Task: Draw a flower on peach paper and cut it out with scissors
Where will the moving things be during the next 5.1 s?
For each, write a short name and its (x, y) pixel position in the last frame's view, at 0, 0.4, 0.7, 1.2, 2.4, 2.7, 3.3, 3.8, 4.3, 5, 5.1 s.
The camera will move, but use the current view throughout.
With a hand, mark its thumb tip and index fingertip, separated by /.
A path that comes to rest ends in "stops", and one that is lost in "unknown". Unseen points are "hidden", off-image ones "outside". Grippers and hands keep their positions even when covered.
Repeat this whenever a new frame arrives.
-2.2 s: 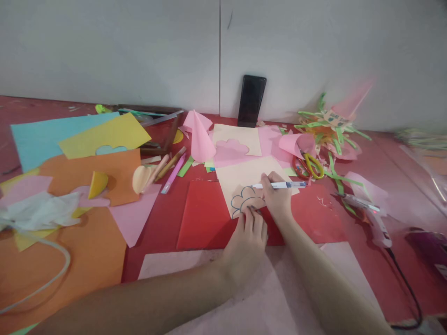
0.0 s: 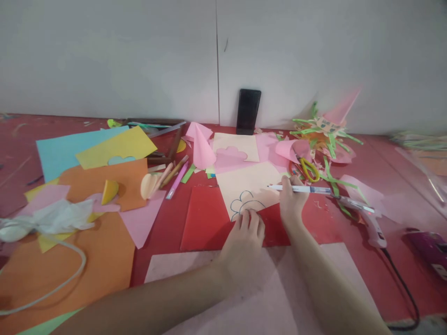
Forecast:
white marker pen: (296, 189) (316, 194) (320, 196) (322, 195) (316, 194) (285, 194) (276, 192) stops
peach paper with flower drawing: (250, 187) (252, 186) (251, 187) (250, 200) (240, 197) stops
left hand: (260, 235)/(258, 217) (232, 221)/(236, 212) (221, 211)/(235, 209) (247, 237)/(252, 237) (235, 242)/(248, 222) (238, 236)/(246, 225) (259, 237)/(266, 222) stops
right hand: (285, 179)/(286, 190) (304, 183)/(307, 196) (309, 184)/(310, 196) (311, 183)/(311, 193) (302, 184)/(304, 196) (267, 184)/(272, 197) (260, 185)/(267, 199) stops

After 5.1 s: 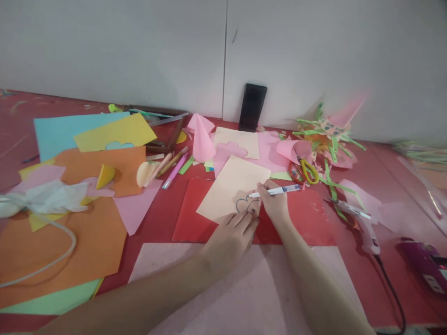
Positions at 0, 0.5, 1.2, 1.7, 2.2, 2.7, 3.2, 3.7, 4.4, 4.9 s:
right hand: (259, 184)/(263, 198) (258, 185)/(263, 199) (261, 183)/(265, 197) (262, 183)/(266, 197) (259, 184)/(264, 199) (262, 183)/(266, 197) (265, 182)/(269, 197) stops

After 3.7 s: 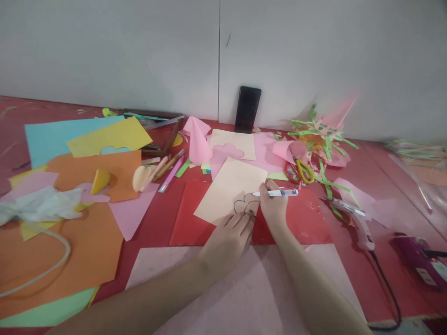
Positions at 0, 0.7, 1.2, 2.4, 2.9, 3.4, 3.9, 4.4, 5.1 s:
white marker pen: (275, 194) (278, 193) (277, 193) (280, 194) (279, 194) (280, 193) (297, 195) (285, 190) (284, 196)
peach paper with flower drawing: (232, 194) (232, 194) (232, 194) (232, 194) (232, 194) (232, 194) (234, 196) (235, 200) (234, 205)
left hand: (249, 235)/(256, 222) (248, 235)/(256, 222) (249, 235)/(256, 222) (249, 236)/(256, 221) (249, 235)/(256, 221) (248, 235)/(257, 220) (230, 210)/(243, 199) (229, 212)/(229, 193) (245, 208)/(250, 191)
right hand: (264, 185)/(270, 198) (265, 183)/(270, 197) (264, 185)/(269, 198) (268, 188)/(271, 198) (269, 188)/(272, 198) (268, 188)/(270, 197) (287, 182)/(286, 196) (274, 178)/(268, 189) (269, 184)/(274, 200)

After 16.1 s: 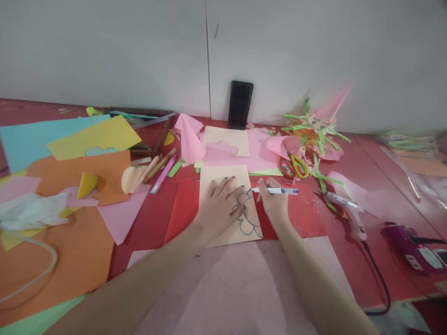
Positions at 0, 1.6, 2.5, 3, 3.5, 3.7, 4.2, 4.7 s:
white marker pen: (275, 191) (264, 164) (272, 167) stops
scissors with yellow and red handles: (294, 165) (294, 165) (294, 165) (292, 160) (304, 155) (308, 156) (306, 191) (303, 196)
left hand: (242, 206)/(244, 188) (233, 201)/(241, 191) (233, 200)/(239, 191) (229, 200)/(239, 192) (229, 199)/(238, 189) (229, 198)/(238, 190) (239, 217)/(248, 206) (249, 226)/(254, 218)
right hand: (261, 180)/(266, 195) (272, 177)/(279, 163) (285, 167)/(280, 161) (278, 157)/(283, 157) (300, 137)/(305, 144) (303, 147)/(313, 153) (296, 191)/(297, 190) (291, 193)/(294, 203)

